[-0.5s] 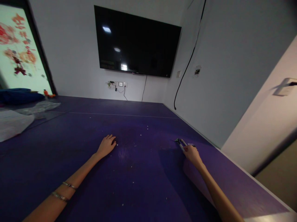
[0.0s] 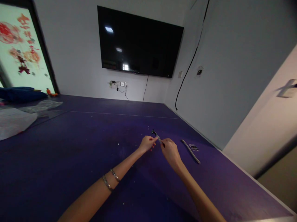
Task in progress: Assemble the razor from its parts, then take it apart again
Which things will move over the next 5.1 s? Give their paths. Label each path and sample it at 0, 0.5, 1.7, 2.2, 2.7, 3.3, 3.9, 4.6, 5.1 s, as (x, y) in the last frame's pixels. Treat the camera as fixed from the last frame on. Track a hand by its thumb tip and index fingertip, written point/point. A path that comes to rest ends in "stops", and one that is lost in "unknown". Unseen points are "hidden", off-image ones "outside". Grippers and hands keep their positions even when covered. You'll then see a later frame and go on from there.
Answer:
black and silver razor handle: (158, 138) (147, 142) (132, 141) stops
white toothbrush: (191, 152) (191, 152) (191, 151) (187, 150) (146, 144) (142, 145) stops
bunch of razor blade cartridges: (194, 148) (194, 148) (194, 148) (194, 148) (194, 148) (194, 148) (193, 146) (185, 143) (150, 140)
small dark razor head: (154, 131) (144, 134) (132, 135) stops
left hand: (157, 138)/(156, 143) (148, 138)/(146, 143) (136, 144)/(131, 145) (135, 145)/(131, 147) (133, 142)/(130, 147) (128, 139)/(127, 141) (126, 141)/(125, 139) stops
right hand: (163, 143)/(159, 144) (153, 147)/(152, 148) (190, 152)/(194, 155) (186, 151)/(188, 156) (146, 145)/(148, 148) (147, 142)/(149, 145) (192, 147)/(191, 144) (183, 144)/(184, 139) (148, 143)/(150, 135)

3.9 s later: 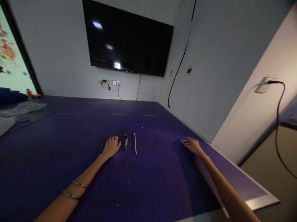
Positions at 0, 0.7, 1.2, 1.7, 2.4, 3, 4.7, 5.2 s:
black and silver razor handle: (126, 142) (126, 142) (126, 142) (126, 142) (126, 142) (126, 142) (120, 138) (118, 141)
bunch of razor blade cartridges: (185, 142) (178, 140) (144, 139) (141, 139) stops
left hand: (120, 142)/(119, 139) (120, 142)/(119, 140) (120, 142)/(119, 141) (120, 142)/(119, 141) (120, 142)/(119, 138) (120, 143)/(119, 139) (123, 134)/(123, 137) (121, 135)/(123, 139)
right hand: (184, 143)/(183, 140) (175, 141)/(176, 136) (142, 142)/(143, 134) (139, 142)/(141, 135) (152, 141)/(152, 137) stops

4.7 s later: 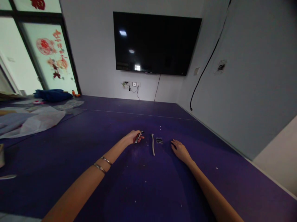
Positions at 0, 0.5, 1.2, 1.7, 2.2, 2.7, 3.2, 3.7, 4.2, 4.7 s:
black and silver razor handle: (139, 136) (137, 138) (136, 139) (136, 139) (136, 140) (138, 137) (146, 137) (148, 133) (148, 132) (147, 131)
white toothbrush: (153, 144) (153, 144) (153, 144) (153, 144) (153, 144) (153, 144) (153, 144) (153, 144) (154, 144) (162, 124)
left hand: (142, 133)/(142, 135) (139, 133)/(141, 137) (139, 134)/(139, 138) (139, 135)/(138, 138) (138, 135)/(138, 138) (143, 130)/(141, 136) (148, 132)/(150, 136) (152, 132)/(151, 133) (152, 134)/(148, 132) (151, 134)/(148, 132)
right hand: (172, 145)/(170, 142) (172, 145)/(170, 141) (172, 145)/(171, 141) (172, 145)/(171, 141) (172, 145)/(171, 141) (172, 145)/(171, 141) (172, 145)/(170, 142) (166, 140)/(165, 143) (154, 144)/(156, 147) (170, 128)/(166, 127)

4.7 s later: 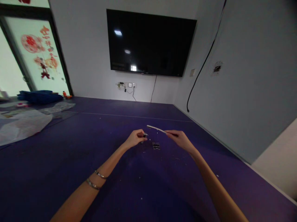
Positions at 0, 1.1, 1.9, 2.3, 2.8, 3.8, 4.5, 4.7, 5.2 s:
white toothbrush: (159, 129) (158, 134) (156, 136) (158, 134) (158, 137) (161, 136) (161, 134) (160, 136) (159, 137)
right hand: (167, 134)/(163, 133) (167, 137)/(163, 135) (166, 138)/(162, 135) (167, 138)/(164, 135) (168, 139)/(164, 136) stops

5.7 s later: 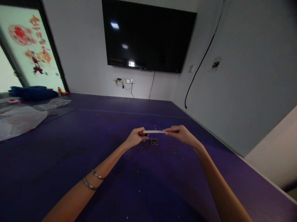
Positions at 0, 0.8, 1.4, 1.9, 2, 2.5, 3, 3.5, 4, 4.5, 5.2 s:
black and silver razor handle: (144, 135) (142, 132) (141, 130) (143, 130) (143, 130) (143, 130) (144, 130) (146, 131) (147, 132) (148, 132) (143, 129)
white toothbrush: (156, 131) (171, 113) (156, 132) (155, 135) (154, 137) (155, 136) (154, 136) (154, 139) (154, 140) (155, 139) (172, 123)
left hand: (150, 139)/(146, 137) (147, 132)/(144, 132) (143, 128)/(145, 131) (145, 129)/(146, 131) (145, 129)/(146, 131) (145, 129)/(146, 131) (145, 129)/(147, 130) (148, 133)/(148, 132) (149, 134)/(148, 134) (150, 136)/(148, 135) (144, 130)/(147, 132)
right hand: (166, 133)/(162, 131) (174, 122)/(172, 119) (159, 141)/(157, 131) (157, 148)/(156, 137) (157, 149)/(156, 137) (157, 149)/(156, 137) (156, 149)/(155, 137) (154, 150)/(155, 139) (154, 152)/(155, 140) (153, 151)/(154, 140) (171, 125)/(169, 136)

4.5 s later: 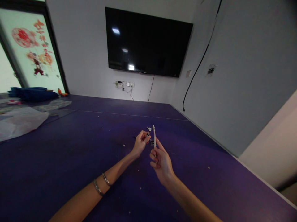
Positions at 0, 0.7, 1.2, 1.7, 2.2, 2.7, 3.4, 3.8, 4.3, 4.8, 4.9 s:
white toothbrush: (155, 139) (170, 124) (157, 133) (158, 134) (158, 134) (157, 134) (151, 129) (145, 141) (150, 135) (150, 137) (148, 140)
left hand: (150, 136)/(148, 136) (145, 131)/(147, 133) (147, 132)/(147, 139) (148, 134)/(148, 142) (149, 135)/(148, 144) (149, 135)/(147, 144) (144, 132)/(144, 137) (146, 131)/(144, 137) (148, 135)/(146, 139) stops
right hand: (153, 150)/(154, 140) (170, 126)/(168, 137) (162, 133)/(165, 143) (163, 133)/(164, 144) (162, 134)/(164, 144) (162, 134)/(164, 144) (152, 133)/(150, 135) (148, 144)/(145, 148) (150, 142)/(149, 146) (150, 143)/(148, 148) (149, 144)/(148, 149)

